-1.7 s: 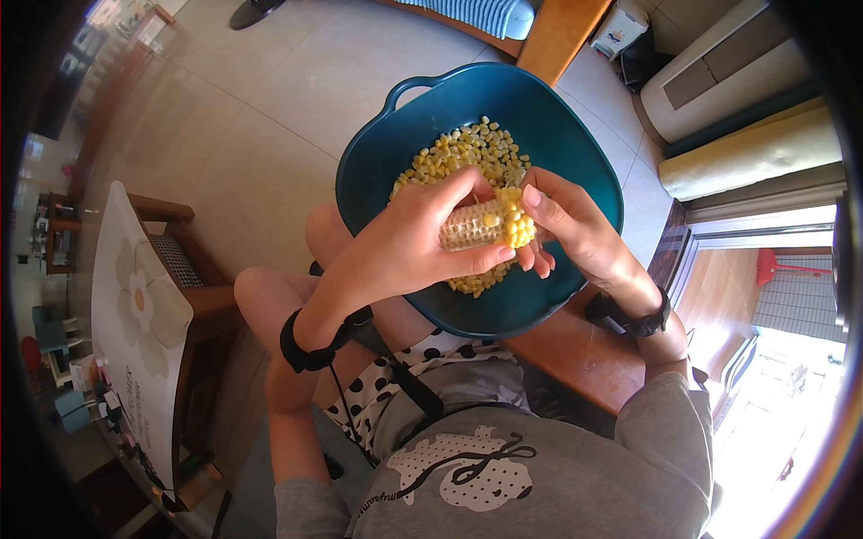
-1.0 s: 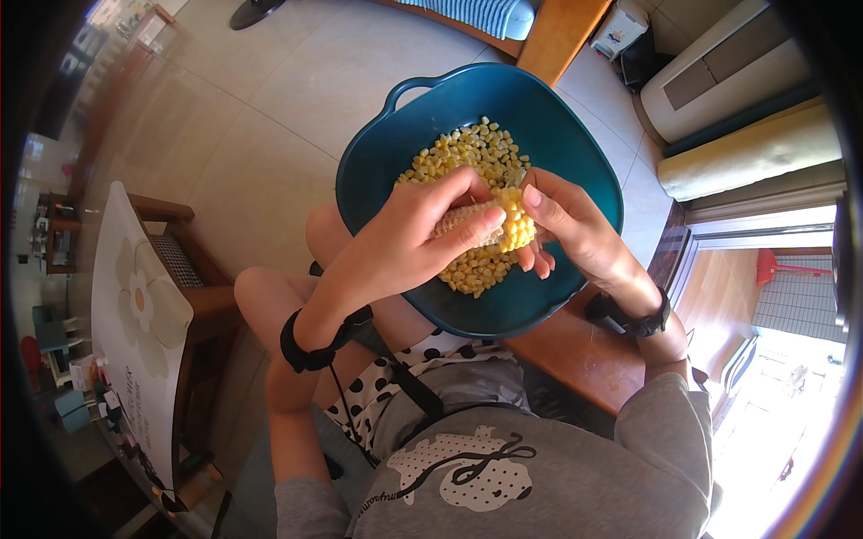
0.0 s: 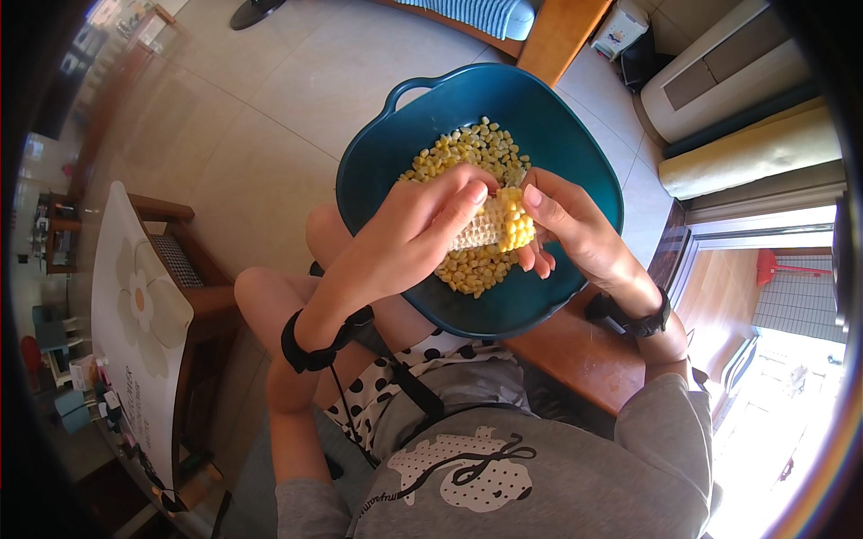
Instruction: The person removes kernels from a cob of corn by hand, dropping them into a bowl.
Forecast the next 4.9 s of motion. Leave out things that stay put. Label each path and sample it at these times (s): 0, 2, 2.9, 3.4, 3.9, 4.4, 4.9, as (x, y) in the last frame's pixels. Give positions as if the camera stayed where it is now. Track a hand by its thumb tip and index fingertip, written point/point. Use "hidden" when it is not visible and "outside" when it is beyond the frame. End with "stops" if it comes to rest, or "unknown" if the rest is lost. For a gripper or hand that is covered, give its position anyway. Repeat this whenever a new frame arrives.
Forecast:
left hand: (491, 200)/(491, 183) (494, 221)/(493, 232) (477, 195)/(481, 215) (512, 234)/(497, 217) (505, 230)/(494, 220) (496, 221)/(492, 215) (493, 207)/(494, 217)
right hand: (528, 184)/(513, 216) (515, 217)/(518, 216) (509, 210)/(519, 217) (513, 207)/(519, 215) unknown

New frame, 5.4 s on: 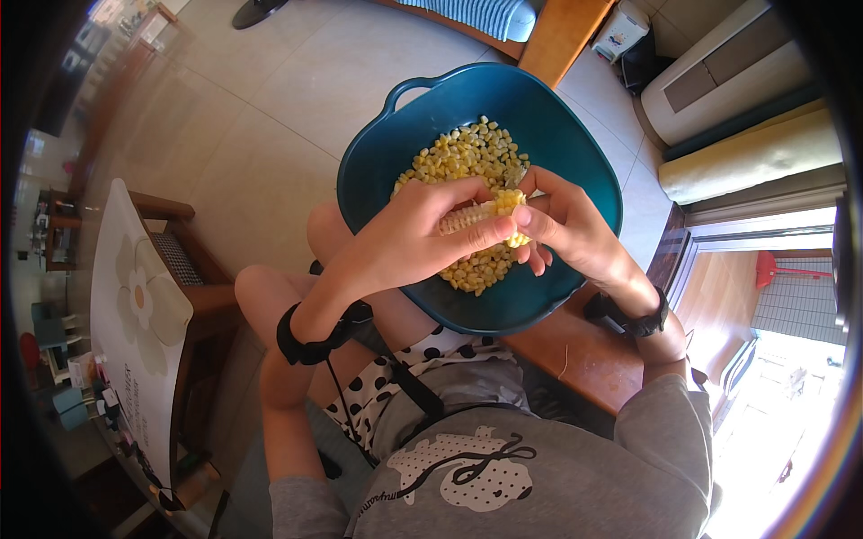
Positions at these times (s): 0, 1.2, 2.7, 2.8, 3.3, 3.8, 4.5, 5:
small metal tool: (512, 179) (536, 190) hidden hidden hidden hidden hidden hidden
left hand: (504, 211)/(494, 221) (509, 221)/(495, 205) (502, 224)/(489, 216) (505, 236)/(494, 210) (489, 204)/(483, 210) (511, 230)/(488, 196) (512, 233)/(481, 214) (501, 221)/(483, 213)
right hand: (513, 207)/(516, 216) (521, 189)/(508, 199) unknown

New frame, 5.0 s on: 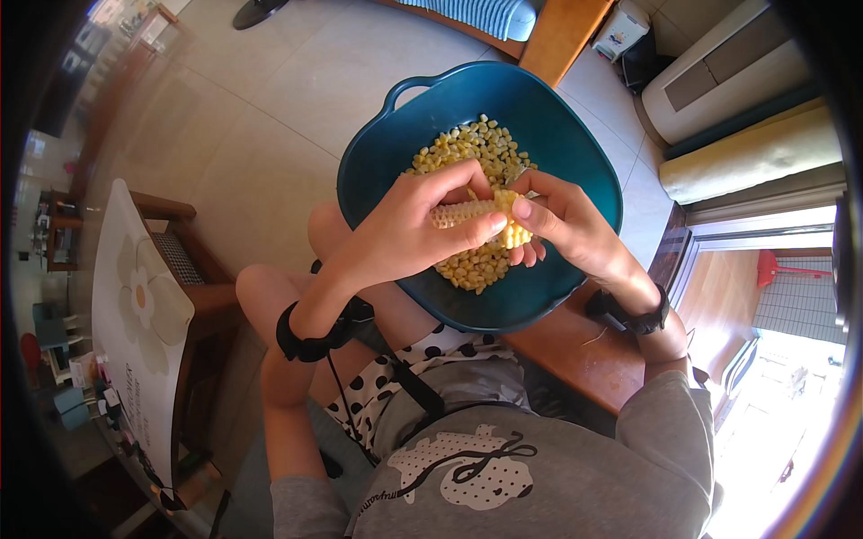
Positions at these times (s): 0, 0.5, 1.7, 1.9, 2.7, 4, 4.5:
left hand: (501, 220)/(482, 212) (505, 241)/(489, 209) (508, 243)/(494, 204) (507, 246)/(491, 207) (509, 224)/(487, 221) (505, 240)/(483, 219) (499, 233)/(486, 222)
right hand: (512, 199)/(510, 216) (515, 197)/(510, 215) (515, 197)/(508, 218) (513, 200)/(509, 219) (514, 241)/(494, 191) unknown

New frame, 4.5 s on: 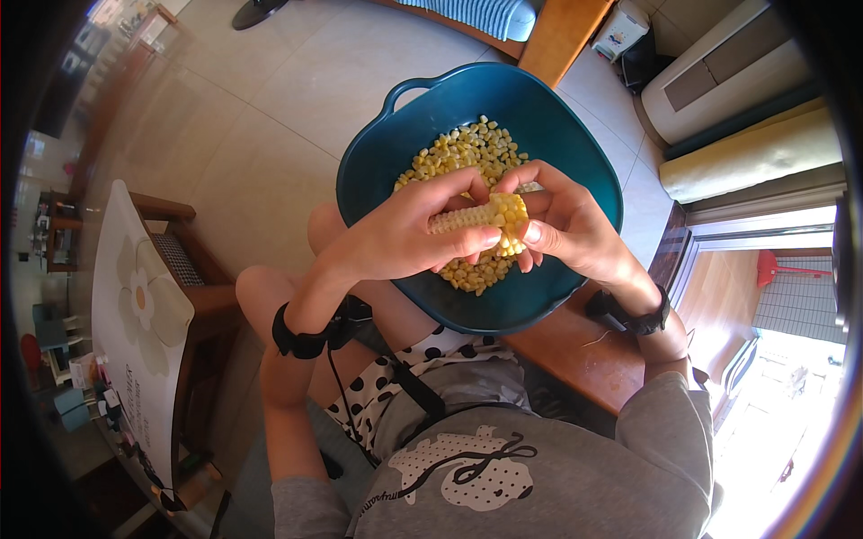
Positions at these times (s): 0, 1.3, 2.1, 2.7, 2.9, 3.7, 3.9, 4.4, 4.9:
left hand: (500, 235)/(487, 223) (515, 230)/(489, 219) (479, 175)/(480, 213) (507, 194)/(489, 239) (499, 203)/(488, 233) (490, 213)/(495, 219) (475, 188)/(491, 213) (509, 214)/(492, 208) (518, 230)/(482, 237)
right hand: (520, 228)/(501, 192) (527, 211)/(503, 201) (517, 217)/(501, 196) (512, 231)/(502, 200) (515, 230)/(502, 198) (520, 208)/(504, 190) (520, 203)/(504, 189) (518, 203)/(501, 196) (521, 215)/(508, 209)

